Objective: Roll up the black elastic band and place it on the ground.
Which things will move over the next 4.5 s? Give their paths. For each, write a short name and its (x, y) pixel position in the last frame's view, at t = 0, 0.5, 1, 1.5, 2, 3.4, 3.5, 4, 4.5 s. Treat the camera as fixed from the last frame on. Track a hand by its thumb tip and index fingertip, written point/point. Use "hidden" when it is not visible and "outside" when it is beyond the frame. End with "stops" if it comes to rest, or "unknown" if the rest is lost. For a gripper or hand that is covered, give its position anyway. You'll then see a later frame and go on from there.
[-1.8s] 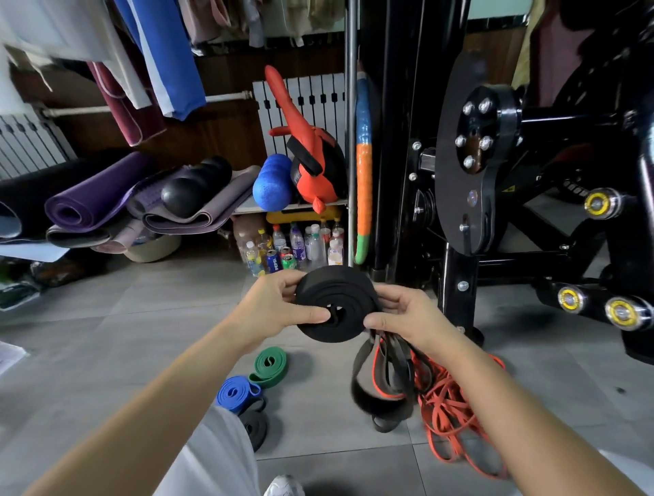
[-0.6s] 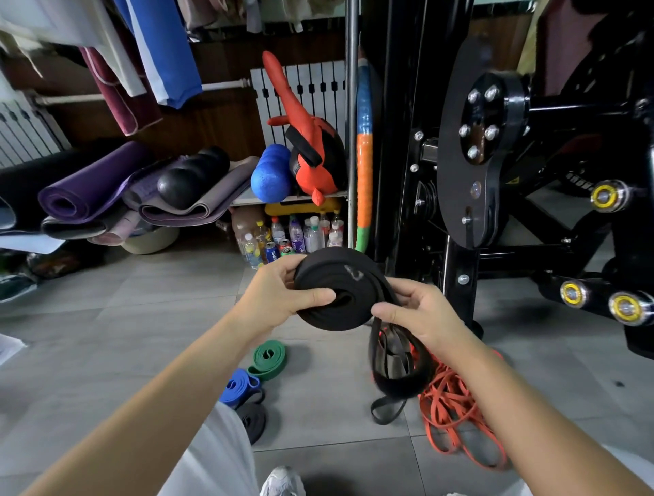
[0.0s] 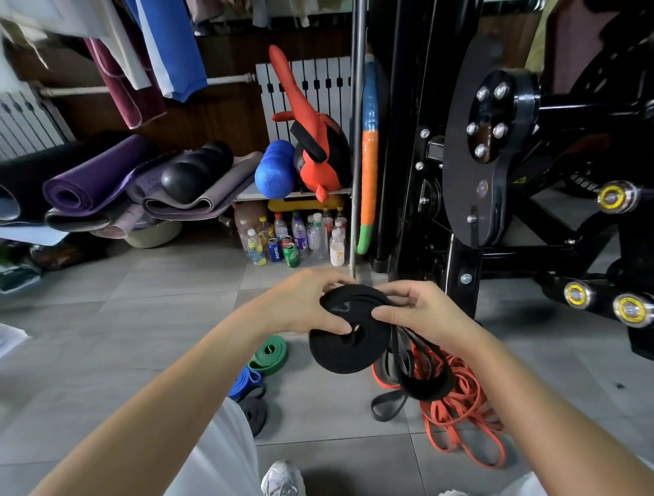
wide black elastic band: (350, 329) (350, 346) (347, 345) (328, 322) (320, 305) (338, 316) (335, 309) (320, 283) (268, 295)
left hand: (351, 329)/(361, 285) (351, 334)/(361, 301) (354, 335)/(362, 304) (324, 319)/(333, 287) (314, 307)/(329, 267) (333, 320)/(334, 292) (328, 313)/(332, 279) (314, 282)/(307, 262) (269, 307)/(258, 293)
right hand: (372, 315)/(361, 293) (349, 317)/(344, 310) (360, 296)/(360, 303) (398, 327)/(408, 345) (375, 301)/(378, 296) (367, 307)/(373, 279) (382, 304)/(380, 291) (333, 297)/(349, 254) (273, 299)/(288, 285)

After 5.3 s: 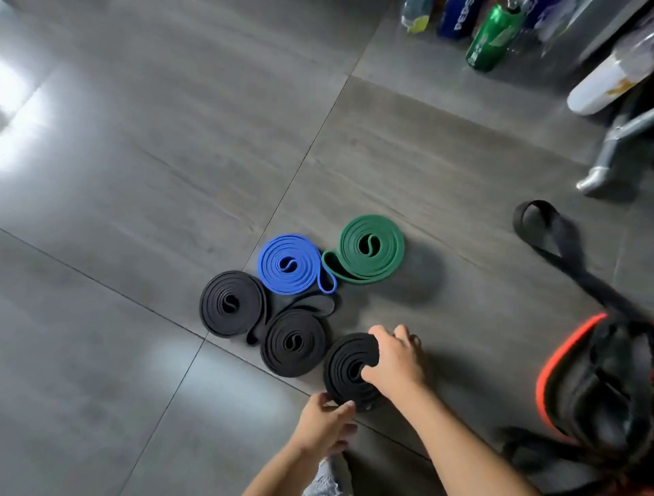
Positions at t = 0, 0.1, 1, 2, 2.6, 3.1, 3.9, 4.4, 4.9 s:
wide black elastic band: (353, 369) (354, 368) (355, 359) (354, 358) (359, 358) (366, 362) stops
narrow black elastic band: (608, 358) (608, 358) (608, 358) (608, 358) (608, 358) (608, 358) (608, 358) (608, 358) (599, 383)
left hand: (356, 400)/(347, 403) (352, 397)/(341, 396) (344, 410)/(351, 421) (344, 411)/(343, 420) (339, 379)/(341, 396) (355, 373)/(346, 377) (478, 422)/(463, 400) (506, 446)/(506, 460) (493, 461)/(493, 474)
right hand: (364, 363)/(371, 334) (366, 363)/(371, 332) (365, 354)/(372, 324) (366, 354)/(372, 323) (369, 352)/(387, 302) (432, 371)/(449, 341) (615, 455)/(628, 441) outside/(552, 476) outside/(512, 480)

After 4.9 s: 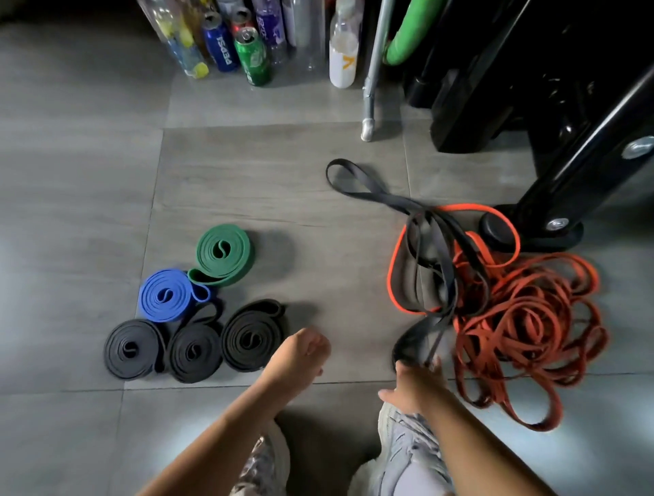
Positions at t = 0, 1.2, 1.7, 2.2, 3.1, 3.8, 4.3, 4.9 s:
narrow black elastic band: (431, 266) (553, 261) hidden (517, 317) (462, 365) (433, 283) (457, 352) outside

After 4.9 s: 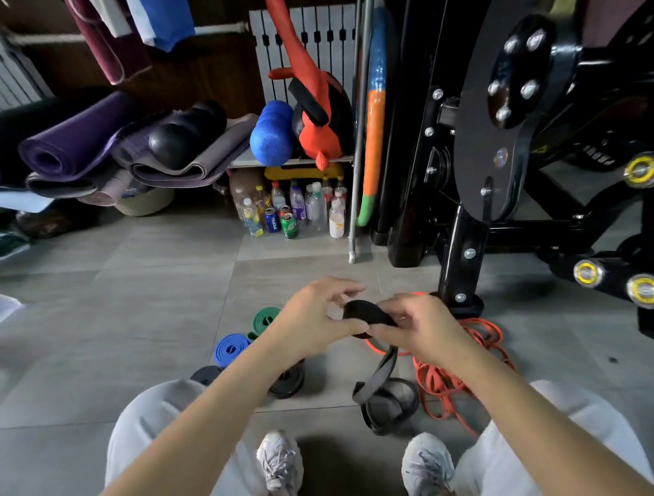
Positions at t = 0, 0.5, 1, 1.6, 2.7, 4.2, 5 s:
narrow black elastic band: (368, 317) (369, 307) (388, 338) (381, 316) (371, 310) (367, 292) (372, 272)
left hand: (365, 323)/(368, 294) (362, 308)/(366, 286) (389, 338)/(399, 314) (371, 315)/(375, 294) (371, 317)/(369, 293) (361, 293)/(375, 273) (358, 270)/(367, 245)
right hand: (367, 330)/(365, 326) (373, 335)/(370, 311) (382, 346)/(380, 341) (388, 340)/(385, 319) (376, 317)/(371, 303) (371, 312)/(370, 285) (388, 294)/(386, 264)

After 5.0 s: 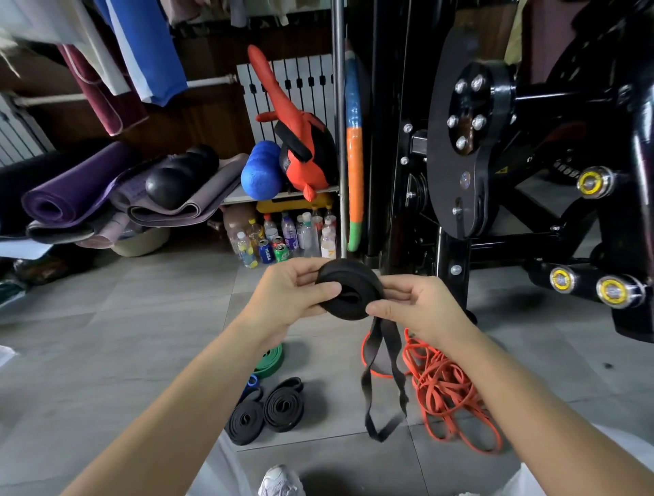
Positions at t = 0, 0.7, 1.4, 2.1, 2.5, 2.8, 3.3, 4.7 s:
narrow black elastic band: (350, 289) (332, 287) (272, 247) (211, 241) (169, 270) (127, 287) (243, 345) (299, 365)
left hand: (338, 289)/(344, 266) (330, 281)/(345, 267) (268, 236)/(271, 224) (205, 227)/(203, 214) (166, 258)/(162, 242) (120, 272)/(118, 259) (245, 341)/(255, 326) (295, 367)/(297, 346)
right hand: (368, 309)/(362, 281) (370, 343)/(371, 353) (409, 388)/(408, 376) (439, 405)/(445, 409) (469, 379)/(470, 376) (424, 390)/(426, 387) (288, 365)/(288, 339) (315, 380)/(311, 358)

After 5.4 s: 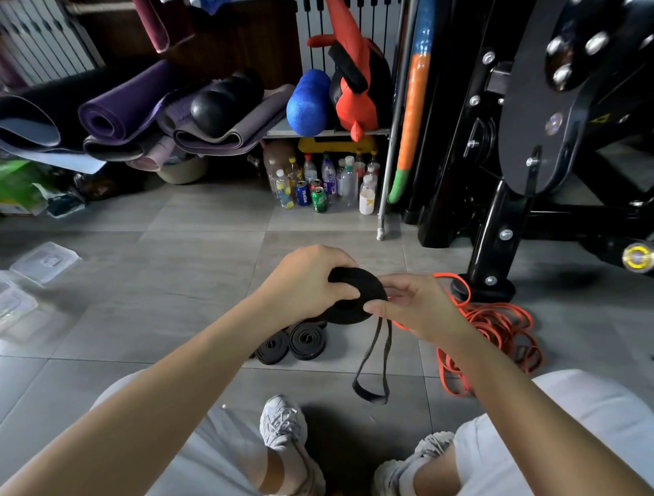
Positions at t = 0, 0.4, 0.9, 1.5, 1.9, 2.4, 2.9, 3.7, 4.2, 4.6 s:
narrow black elastic band: (352, 296) (352, 283) (345, 289) (343, 302) (348, 281) (340, 297) (337, 271) (347, 267) (352, 291) (344, 273)
left hand: (354, 285)/(361, 273) (342, 280)/(346, 262) (345, 282)/(355, 265) (350, 295)/(359, 284) (335, 273)/(347, 255) (335, 295)/(342, 281) (329, 269)/(328, 247) (333, 256)/(345, 222) (359, 271)/(357, 251) (341, 245)/(347, 244)
right hand: (365, 307)/(361, 285) (369, 297)/(365, 277) (356, 304)/(356, 282) (351, 306)/(345, 291) (367, 296)/(365, 277) (356, 307)/(351, 285) (362, 288)/(361, 266) (378, 289)/(377, 264) (375, 282)/(374, 262) (375, 263)/(375, 243)

